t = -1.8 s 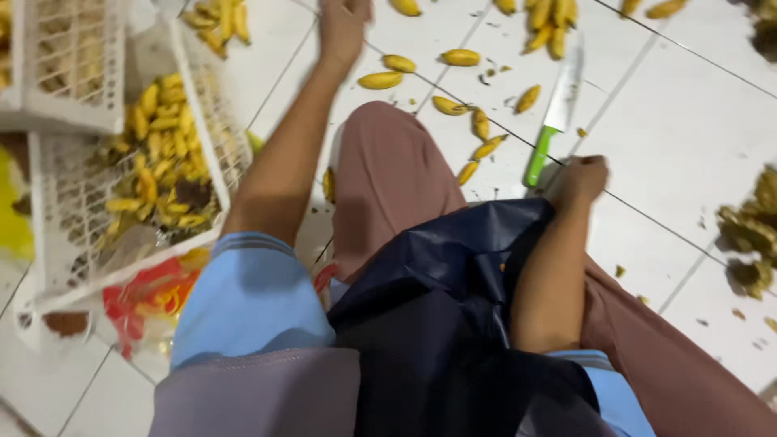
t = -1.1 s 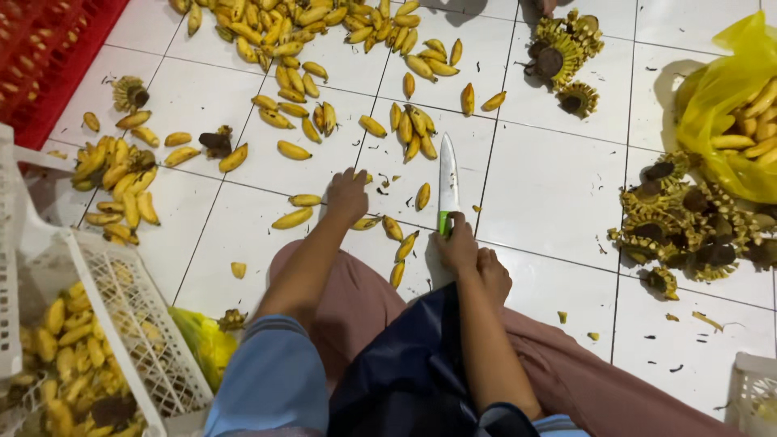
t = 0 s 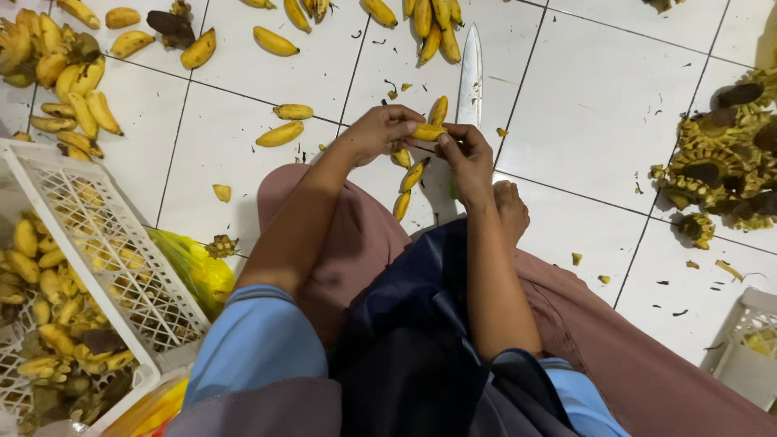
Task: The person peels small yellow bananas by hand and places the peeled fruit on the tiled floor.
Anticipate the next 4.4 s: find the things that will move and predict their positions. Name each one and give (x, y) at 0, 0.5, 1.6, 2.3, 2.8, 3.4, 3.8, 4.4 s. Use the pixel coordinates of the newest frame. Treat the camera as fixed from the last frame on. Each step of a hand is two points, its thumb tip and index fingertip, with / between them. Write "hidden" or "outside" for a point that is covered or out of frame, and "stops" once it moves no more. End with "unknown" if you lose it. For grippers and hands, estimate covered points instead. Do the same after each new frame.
small yellow banana: (427, 131) (397, 97) (363, 37) (349, 51) (358, 34) (360, 42) (368, 42) (377, 49)
small yellow banana: (380, 12) (380, 12) (344, 59) (337, 59) (354, 56) (351, 57) (358, 55) (365, 63)
small yellow banana: outside outside outside (408, 1) (406, 5) (405, 20) stops
left hand: (418, 134)/(424, 129) (396, 84)/(399, 82) (361, 44)/(355, 62) (354, 38)/(337, 44) (360, 31)/(364, 31) (362, 38)/(358, 35) (375, 38)/(366, 41) (383, 47)/(366, 36)
right hand: (443, 141)/(445, 133) (427, 143)/(428, 140) (367, 52)/(378, 51) (395, 3)/outside (400, 3)/outside (400, 36)/(393, 31) outside outside

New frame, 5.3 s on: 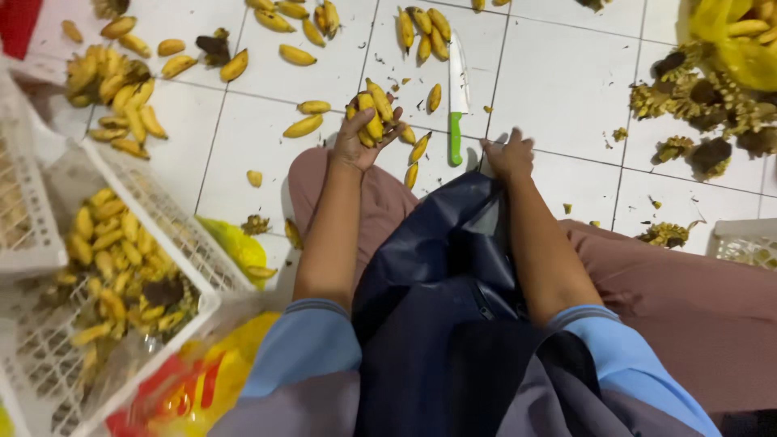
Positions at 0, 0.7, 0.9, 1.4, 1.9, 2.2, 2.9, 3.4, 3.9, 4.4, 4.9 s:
green-handled knife: (458, 100) (458, 100) (458, 100) (458, 100) (458, 100) (458, 100) (492, 87) (507, 91) (498, 106) (496, 109) (501, 116)
small yellow banana: (369, 115) (327, 211) (251, 214) hidden hidden hidden hidden hidden hidden hidden hidden
small yellow banana: (359, 125) (321, 233) (253, 240) hidden hidden hidden hidden hidden hidden hidden hidden
small yellow banana: (380, 100) (323, 184) (242, 189) hidden hidden hidden hidden hidden hidden hidden hidden
small yellow banana: (433, 98) (433, 98) (433, 98) (433, 98) (433, 98) (433, 98) (433, 98) (377, 70) (345, 71) stops
small yellow banana: (377, 122) (377, 122) (377, 122) (377, 122) (377, 122) (377, 122) (349, 130) (342, 129) stops
small yellow banana: (419, 148) (419, 148) (419, 148) (419, 148) (419, 148) (419, 148) (393, 129) (375, 116) (364, 126) stops
small yellow banana: (410, 176) (410, 176) (410, 176) (410, 176) (410, 176) (410, 176) (410, 176) (410, 176) (410, 176) (420, 186) (414, 105)
left hand: (379, 112)/(370, 96) (337, 216)/(313, 188) (245, 217)/(239, 174) unknown
right hand: (484, 139)/(516, 128) (407, 196)/(395, 179) (398, 199)/(389, 185) (441, 199)/(430, 190) (478, 174)/(472, 167) (451, 175)/(447, 160) (491, 152)/(502, 134) (504, 156)/(511, 150) (505, 162)/(514, 156) (506, 168)/(514, 153) (506, 171)/(524, 158)

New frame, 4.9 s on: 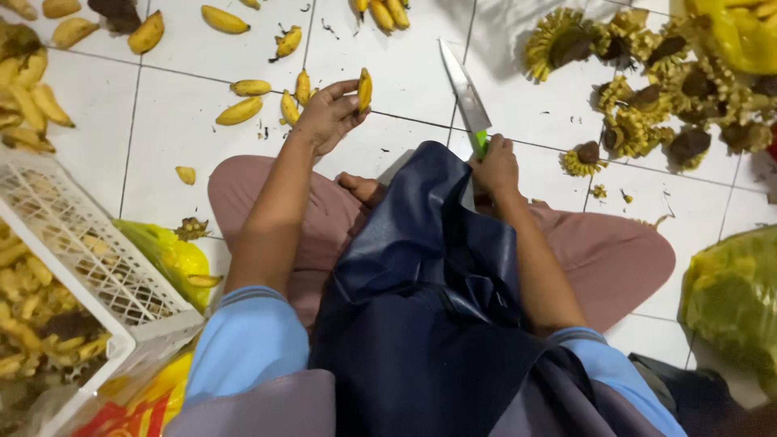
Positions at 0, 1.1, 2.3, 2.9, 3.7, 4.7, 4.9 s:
green-handled knife: (467, 100) (508, 66) (535, 102) (544, 106) (528, 106) stops
small yellow banana: (364, 91) (336, 89) stops
left hand: (364, 103)/(366, 86) (322, 73)/(329, 94) (304, 128)/(285, 115) (378, 84)/(374, 71) (61, 108)/outside outside unknown
right hand: (473, 161)/(492, 147) (497, 114)/(509, 112) (521, 144)/(541, 130) (523, 146)/(541, 138) (521, 136)/(545, 126) (518, 133)/(537, 126) (522, 133)/(537, 127)

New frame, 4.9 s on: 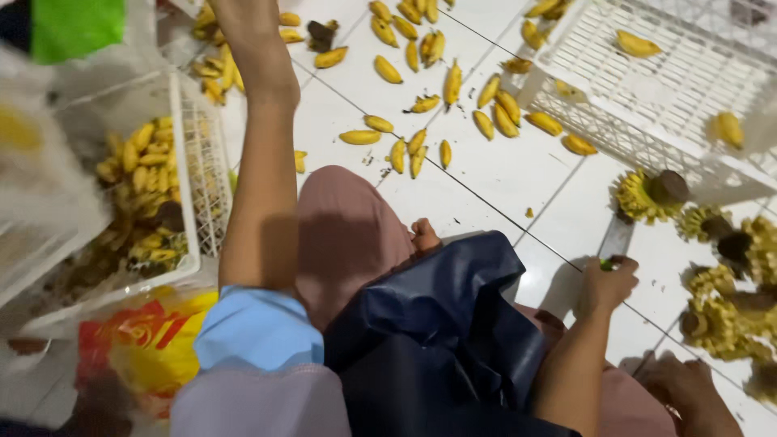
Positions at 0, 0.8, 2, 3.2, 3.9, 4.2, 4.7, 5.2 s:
green-handled knife: (614, 243) (600, 249) stops
small yellow banana: (444, 153) (444, 153) (464, 146) (489, 158) hidden hidden hidden hidden
small yellow banana: (483, 124) (483, 124) hidden (466, 131) (489, 150) (483, 186) (487, 214) (482, 207)
right hand: (598, 266)/(616, 268) (580, 243)/(593, 241) (472, 155)/(470, 157) (484, 168)/(494, 155) (514, 154)/(521, 142) (489, 203)/(496, 193) (491, 234)/(505, 229) (491, 230)/(504, 226)

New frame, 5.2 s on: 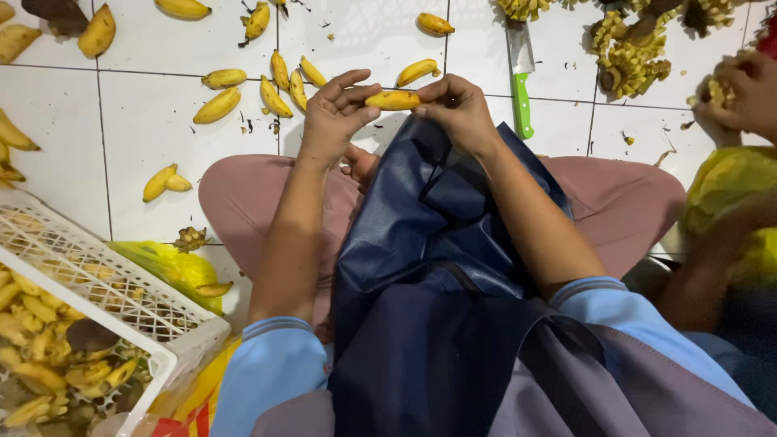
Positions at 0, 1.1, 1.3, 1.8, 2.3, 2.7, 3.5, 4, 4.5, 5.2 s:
small yellow banana: (416, 72) (415, 76) (392, 74) (388, 86) hidden hidden hidden hidden hidden hidden
small yellow banana: (435, 24) (435, 24) (435, 24) (435, 24) (435, 24) (430, 25) (377, 79) (415, 90) hidden hidden
left hand: (381, 120)/(369, 81) (341, 69)/(350, 88) (371, 87)/(364, 63) (374, 88)/(385, 86) (330, 69)/(337, 90) (327, 67)/(337, 85) (373, 85)/(370, 74) (365, 101)/(354, 80) (292, 79)/(296, 67) (300, 84)/(281, 80)
right hand: (418, 116)/(426, 105) (412, 82)/(411, 66) (401, 86)/(401, 83) (394, 93)/(388, 79) outside (433, 34)/(430, 27) (397, 95)/(393, 93) (431, 96)/(429, 99) outside/(640, 5) (308, 83)/(312, 75)

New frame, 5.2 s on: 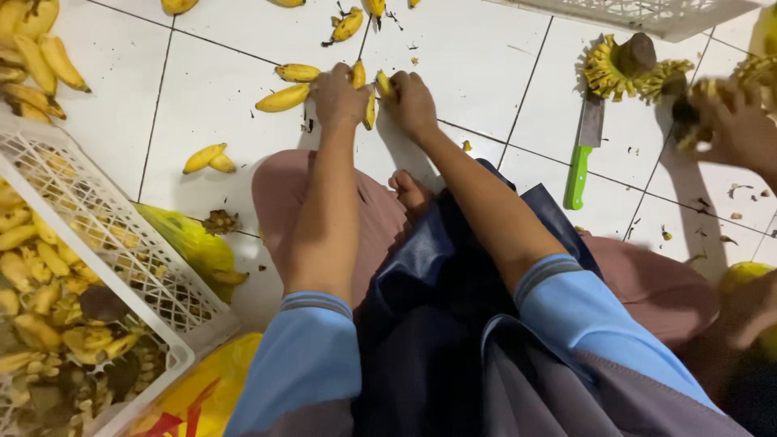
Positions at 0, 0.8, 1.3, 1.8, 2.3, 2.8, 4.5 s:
small yellow banana: (413, 129) (413, 129) (413, 129) (455, 124) (480, 120) (488, 118) hidden
small yellow banana: (358, 74) (404, 77) (444, 92) (535, 122) hidden hidden hidden
small yellow banana: (369, 110) (369, 110) (369, 110) (425, 117) (442, 115) (465, 112) (432, 92)
small yellow banana: (385, 85) (447, 108) (446, 111) (525, 116) hidden hidden hidden
left hand: (371, 92)/(352, 82) (401, 85)/(409, 83) (425, 116)/(427, 95) (424, 135)/(414, 99) (423, 125)/(420, 102) (426, 97)/(449, 77) (411, 69)/(424, 68)
right hand: (380, 94)/(385, 87) (446, 106)/(442, 100) (457, 84)/(445, 78) (554, 111)/(531, 96) outside (446, 121)/(454, 114) (571, 24)/(555, 31)

